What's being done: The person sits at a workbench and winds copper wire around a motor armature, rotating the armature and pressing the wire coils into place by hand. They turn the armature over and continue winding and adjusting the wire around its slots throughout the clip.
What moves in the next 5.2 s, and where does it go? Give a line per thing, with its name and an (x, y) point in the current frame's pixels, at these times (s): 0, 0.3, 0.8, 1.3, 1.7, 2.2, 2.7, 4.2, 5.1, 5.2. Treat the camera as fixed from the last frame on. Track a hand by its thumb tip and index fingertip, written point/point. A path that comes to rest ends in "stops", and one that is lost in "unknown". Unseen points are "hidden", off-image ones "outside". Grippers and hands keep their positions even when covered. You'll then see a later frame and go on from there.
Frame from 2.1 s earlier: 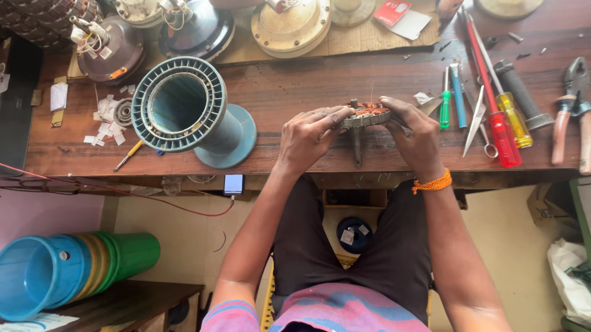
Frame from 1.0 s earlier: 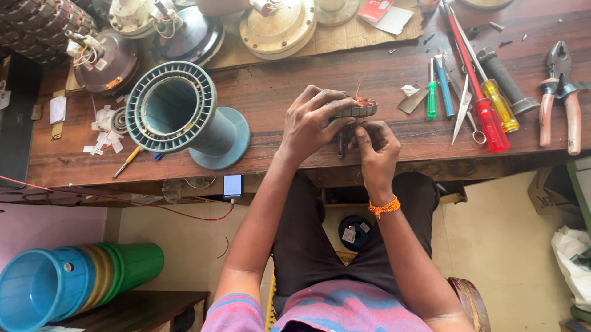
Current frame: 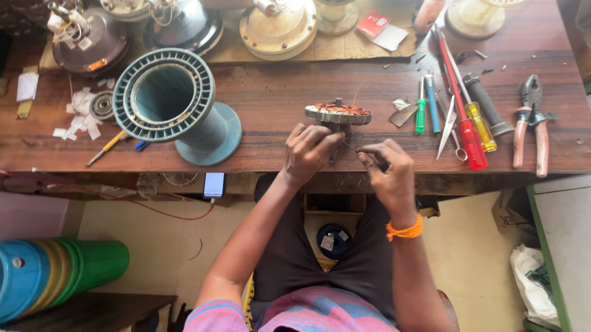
left hand: (339, 140)/(341, 133) (342, 130)/(339, 127) (345, 126)/(334, 116) (347, 132)/(356, 94) (344, 139)/(354, 129) (340, 130)/(336, 128) (351, 132)/(356, 90) (349, 132)/(354, 93) (345, 129)/(341, 128) (346, 127)/(342, 127)
right hand: (360, 154)/(362, 148) (357, 108)/(359, 104) (358, 96)/(360, 92) (366, 126)/(368, 122) (352, 150)/(353, 147) (352, 102)/(354, 99) (373, 115)/(376, 111) (370, 112)/(374, 110) (357, 114)/(359, 110) (348, 102)/(350, 98)

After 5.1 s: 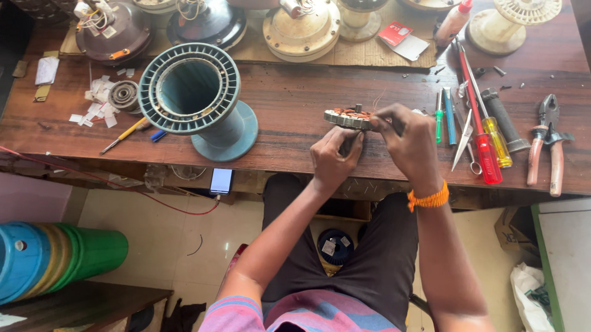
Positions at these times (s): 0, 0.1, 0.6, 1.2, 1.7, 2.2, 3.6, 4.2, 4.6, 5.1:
motor armature with copper windings: (353, 119) (353, 118) (367, 124) (356, 120) (354, 118) (366, 124) (365, 125) (356, 120) (351, 118) (364, 126)
left hand: (361, 134)/(356, 133) (361, 132)/(357, 132) (374, 136)/(379, 99) (360, 140)/(360, 136) (363, 133)/(361, 131) (370, 137)/(377, 100) (374, 138)/(377, 103) (361, 137)/(357, 135) (355, 132)/(353, 134) (357, 135)/(366, 113)
right hand: (374, 120)/(377, 117) (366, 108)/(368, 104) (387, 120)/(391, 117) (373, 153)/(377, 149) (368, 105)/(369, 102) (387, 131)/(390, 126) (388, 123)/(391, 120) (376, 151)/(381, 147) (364, 108)/(367, 105) (379, 122)/(382, 118)

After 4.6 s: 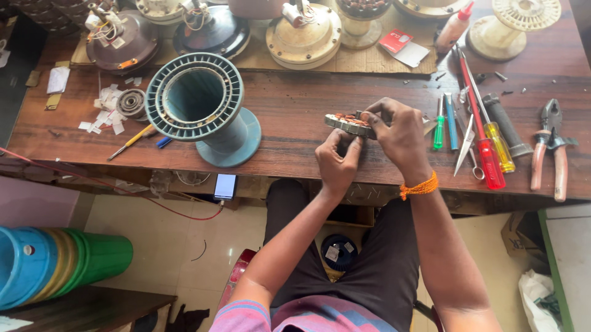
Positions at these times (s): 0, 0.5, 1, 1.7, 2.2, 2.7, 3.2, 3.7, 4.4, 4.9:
motor armature with copper windings: (353, 124) (365, 131) (365, 127) (354, 139) (351, 135) (348, 130) (338, 127) (340, 126) (351, 128) (349, 126)
left hand: (357, 138)/(355, 139) (359, 141)/(368, 119) (361, 143)/(365, 119) (352, 175)/(365, 154) (349, 161)/(357, 150) (347, 148)/(346, 148) (343, 141)/(334, 143) (338, 139)/(332, 139) (353, 144)/(352, 123) (348, 152)/(357, 147)
right hand: (365, 114)/(368, 111) (380, 128)/(383, 124) (375, 138)/(378, 138) (377, 182)/(376, 182) (360, 172)/(361, 170) (367, 165)/(371, 161) (347, 119)/(349, 114) (348, 117)/(350, 114) (370, 137)/(374, 133) (361, 156)/(364, 155)

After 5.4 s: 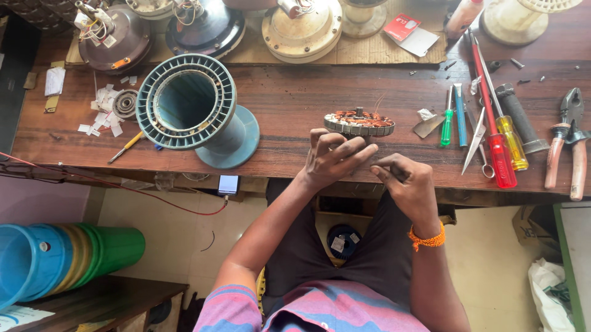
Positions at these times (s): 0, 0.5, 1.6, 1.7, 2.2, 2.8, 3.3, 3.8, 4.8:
left hand: (365, 155)/(375, 148) (359, 140)/(351, 141) (370, 141)/(374, 123) (370, 141)/(377, 125) (370, 140)/(374, 123) (365, 145)/(375, 132) (359, 137)/(354, 137) (357, 136)/(350, 137) (368, 147)/(380, 141)
right hand: (375, 168)/(377, 165) (365, 119)/(369, 113) (383, 141)/(386, 138) (380, 142)/(385, 137) (380, 141)/(385, 138) (369, 148)/(370, 144) (374, 142)/(376, 137) (372, 112)/(372, 108) (378, 148)/(380, 147)

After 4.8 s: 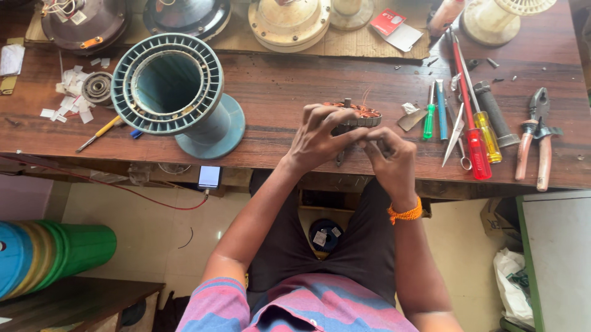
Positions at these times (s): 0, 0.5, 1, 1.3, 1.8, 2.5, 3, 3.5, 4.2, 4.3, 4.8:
motor armature with copper windings: (352, 114) (340, 113) (339, 113) (347, 115) (354, 117) (341, 114) (344, 114) (351, 119) (350, 118) (345, 115) (340, 113)
left hand: (353, 139)/(365, 133) (345, 131)/(341, 132) (342, 130)/(338, 131) (357, 137)/(361, 117) (355, 134)/(363, 116) (343, 129)/(339, 131) (341, 127)/(336, 130) (353, 135)/(352, 95) (349, 139)/(361, 130) (351, 140)/(355, 134) (343, 128)/(338, 127)
right hand: (363, 140)/(365, 139) (359, 124)/(364, 120) (350, 105)/(353, 102) (365, 105)/(369, 103) (363, 137)/(367, 134) (364, 122)/(370, 118) (358, 101)/(359, 100) (379, 118)/(379, 114) (355, 148)/(357, 144) (359, 152)/(362, 148) (354, 105)/(356, 101)

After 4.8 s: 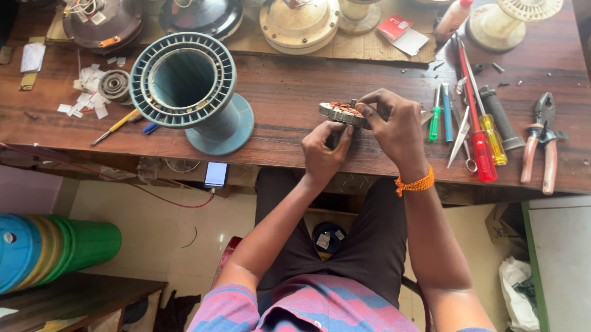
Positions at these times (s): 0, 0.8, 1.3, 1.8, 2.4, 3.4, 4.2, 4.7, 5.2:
motor armature with copper windings: (347, 113) (360, 121) (358, 119) (348, 114) (352, 114) (358, 120) (347, 114) (360, 120) (361, 119)
left hand: (349, 129)/(345, 127) (360, 132)/(371, 111) (355, 142)/(365, 130) (350, 131)/(343, 130) (350, 129)/(352, 119) (355, 137)/(363, 119) (348, 129)/(341, 127) (358, 133)/(371, 105) (359, 133)/(365, 111)
right hand: (361, 106)/(363, 102) (385, 128)/(386, 123) (359, 145)/(361, 141) (367, 121)/(372, 116) (377, 106)/(380, 102) (358, 150)/(357, 142) (359, 105)/(359, 102) (382, 105)/(383, 102) (373, 139)/(371, 134)

